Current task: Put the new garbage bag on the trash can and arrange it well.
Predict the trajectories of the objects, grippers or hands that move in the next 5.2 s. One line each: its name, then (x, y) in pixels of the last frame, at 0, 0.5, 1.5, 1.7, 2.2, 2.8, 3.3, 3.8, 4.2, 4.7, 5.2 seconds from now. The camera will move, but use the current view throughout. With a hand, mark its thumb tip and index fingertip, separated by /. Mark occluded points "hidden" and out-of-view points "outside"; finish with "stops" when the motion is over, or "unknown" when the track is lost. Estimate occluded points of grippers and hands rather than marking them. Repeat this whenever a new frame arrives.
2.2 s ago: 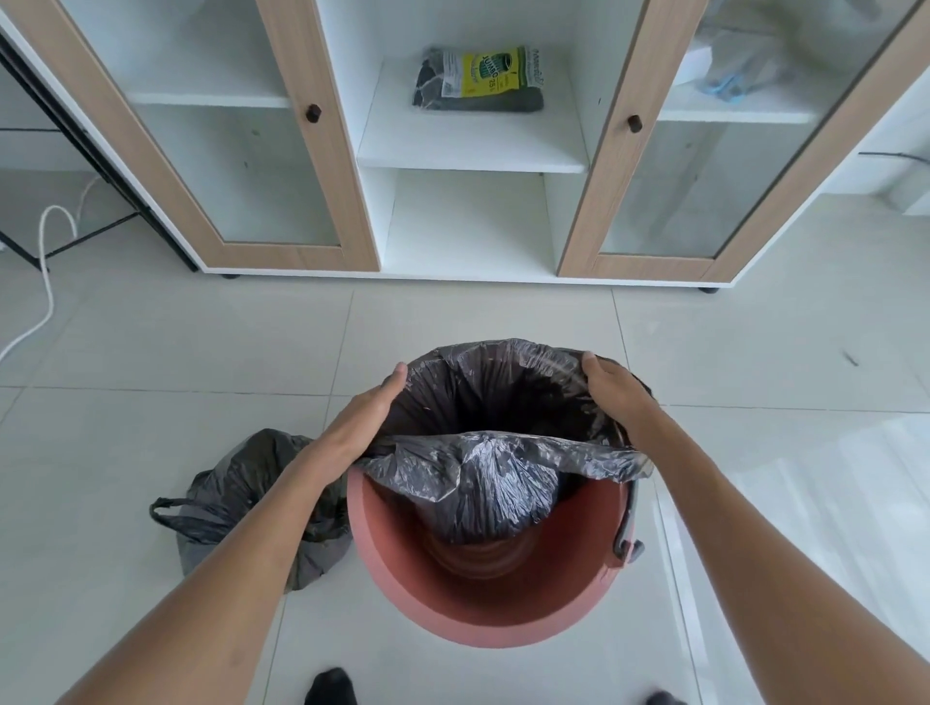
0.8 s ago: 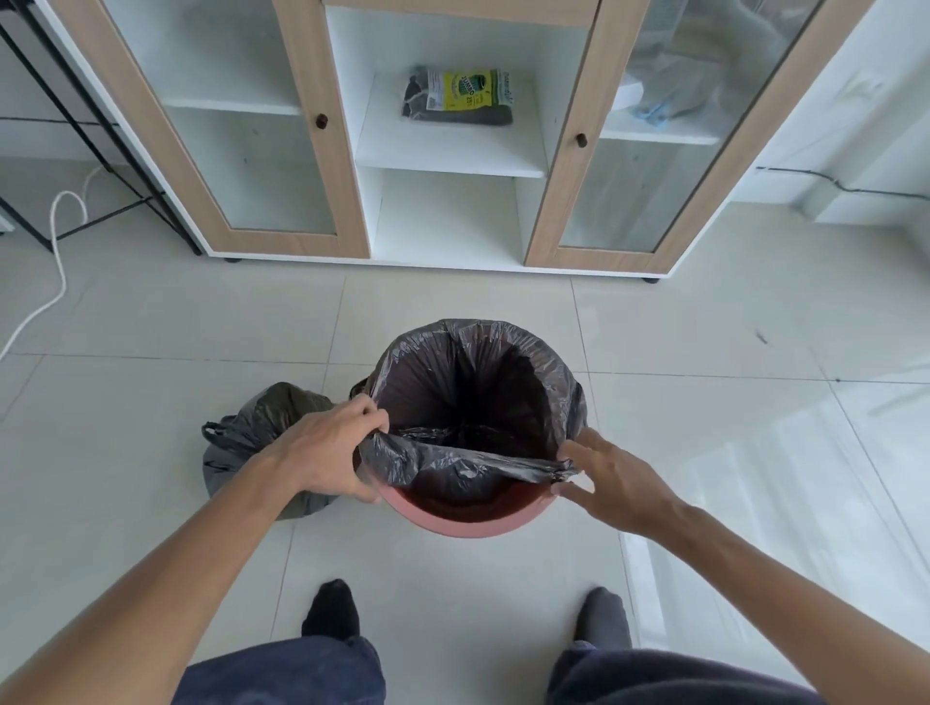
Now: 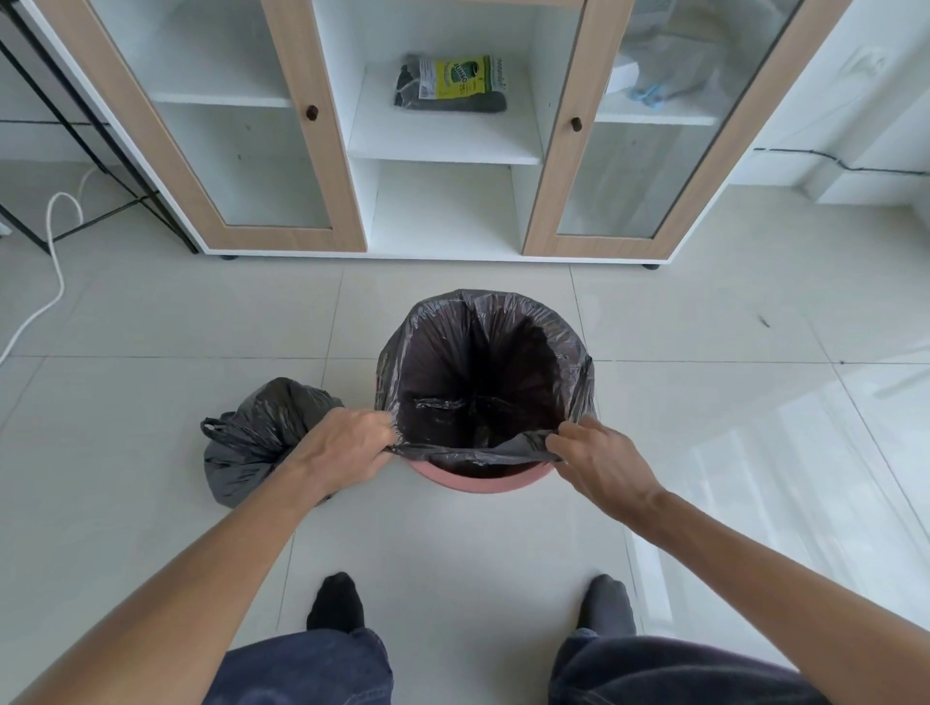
pink plastic trash can: (484, 404) (492, 396) (487, 384) (485, 384) (489, 383) (486, 389) (487, 388) (482, 385) (475, 385) stops
left hand: (373, 469)/(365, 464) (409, 487)/(405, 462) (372, 494)/(412, 477) (389, 480)/(435, 456) (387, 476)/(427, 445) (377, 461)/(406, 442) (415, 390)/(388, 387) (384, 380)/(384, 399) (352, 391)/(365, 392) (362, 404)/(367, 404) (367, 392)/(374, 390)
right hand: (569, 474)/(567, 467) (578, 453)/(587, 452) (571, 471)/(559, 461) (577, 481)/(567, 467) (604, 479)/(574, 459) (616, 462)/(587, 437) (588, 381)/(582, 409) (581, 376)/(577, 405) (579, 380)/(579, 405) (589, 373)/(562, 400) (574, 351)/(574, 365)

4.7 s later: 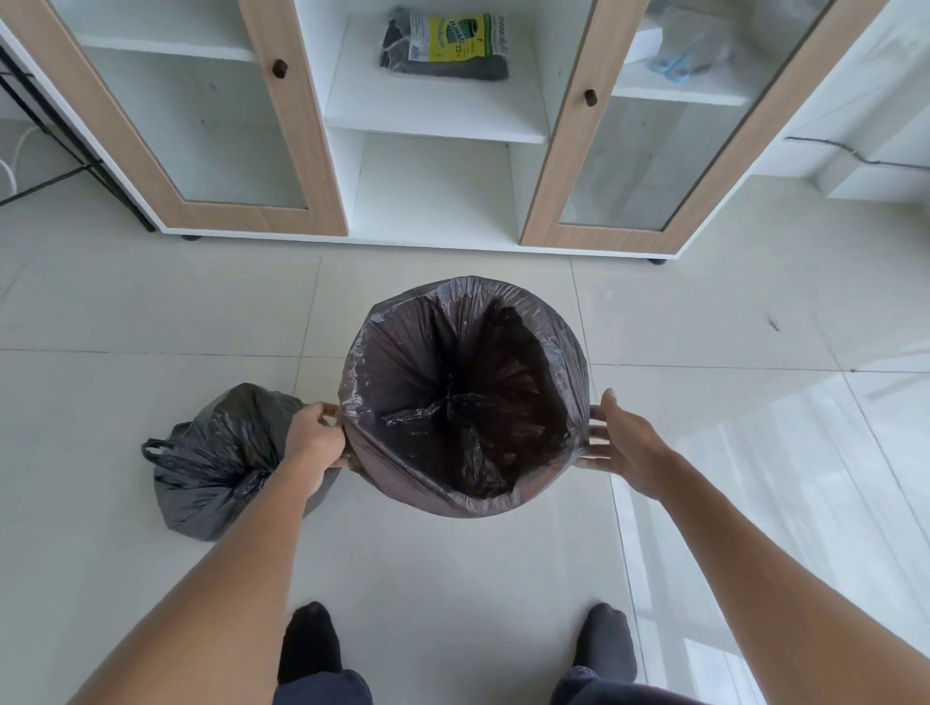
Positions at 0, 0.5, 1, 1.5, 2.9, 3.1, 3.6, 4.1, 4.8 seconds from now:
left hand: (338, 421)/(344, 419) (344, 406)/(352, 403) (333, 411)/(344, 413) (354, 343)/(338, 341) (363, 382)/(347, 374) (362, 396)/(349, 412) (370, 423)/(351, 422) (376, 455)/(378, 455) (377, 469)/(364, 432)
right hand: (601, 392)/(568, 421) (584, 366)/(582, 380) (589, 373)/(592, 399) (559, 337)/(556, 335) (480, 392)/(478, 376) (557, 403)/(572, 368) (584, 388)/(579, 401) (591, 414)/(594, 401) (593, 448)/(594, 406)

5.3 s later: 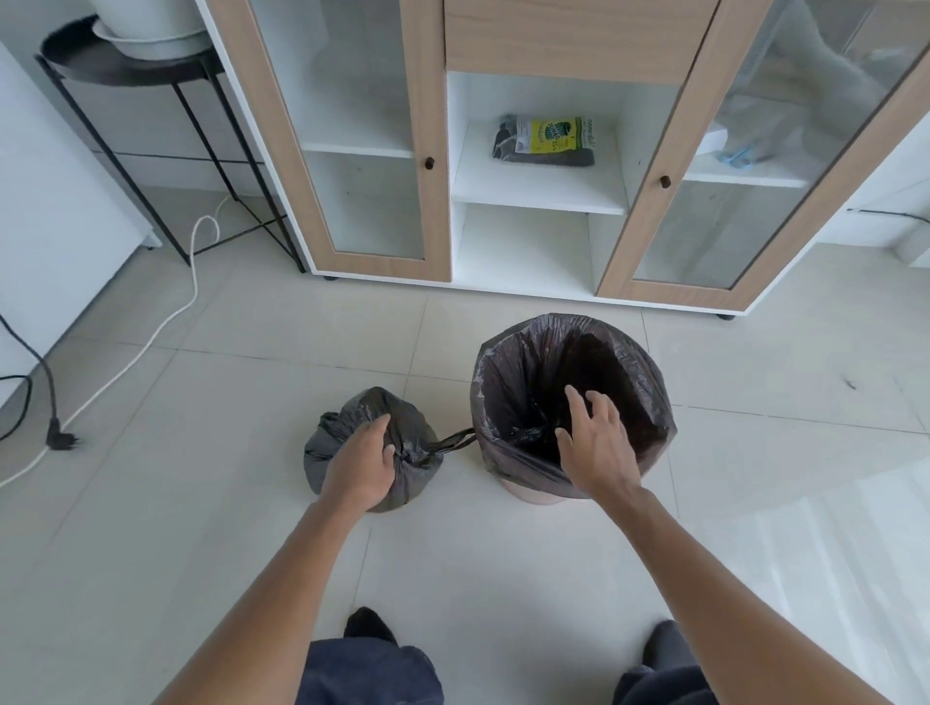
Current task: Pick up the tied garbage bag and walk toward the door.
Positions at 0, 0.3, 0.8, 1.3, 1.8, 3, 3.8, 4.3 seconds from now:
tied full garbage bag: (375, 448) (375, 448) (368, 447) (365, 437) (571, 494) outside hidden hidden
left hand: (388, 444)/(383, 413) (332, 447)/(354, 394) (323, 483)/(329, 460) (296, 426)/(295, 449) (401, 403)/(391, 460) outside unknown
right hand: (564, 427)/(576, 386) (467, 435)/(452, 401) (448, 465)/(446, 453) (426, 408)/(428, 425) (708, 398)/(720, 437) outside unknown

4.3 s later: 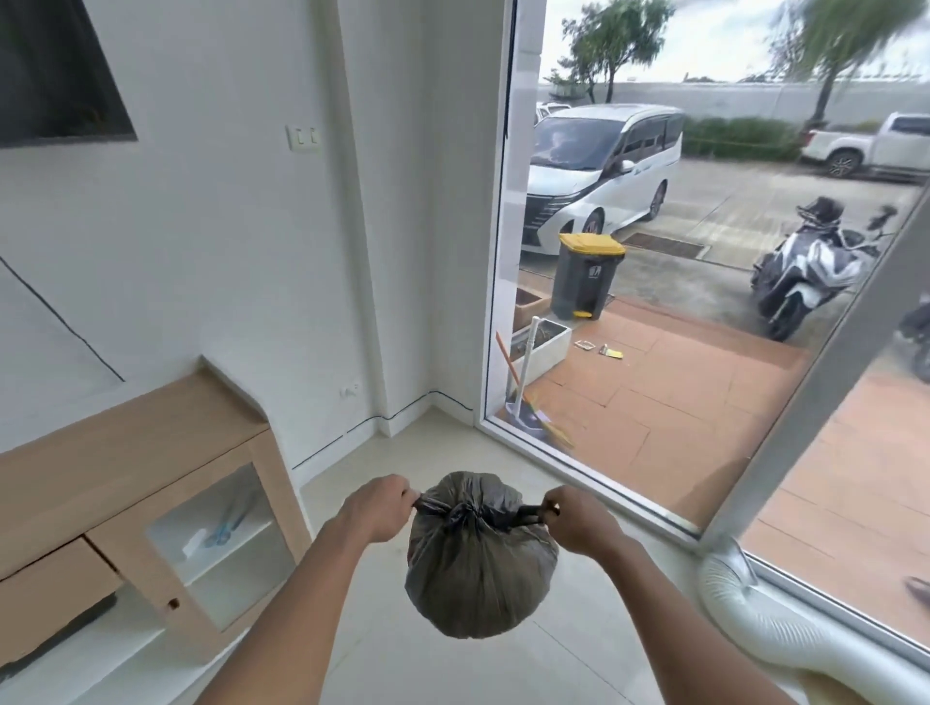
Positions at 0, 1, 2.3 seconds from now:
tied full garbage bag: (480, 554) (602, 487) (653, 467)
left hand: (412, 489)/(400, 512) (563, 434)/(553, 447) (624, 451)/(625, 456)
right hand: (551, 514)/(549, 524) (673, 481)/(672, 492) (689, 480)/(686, 483)

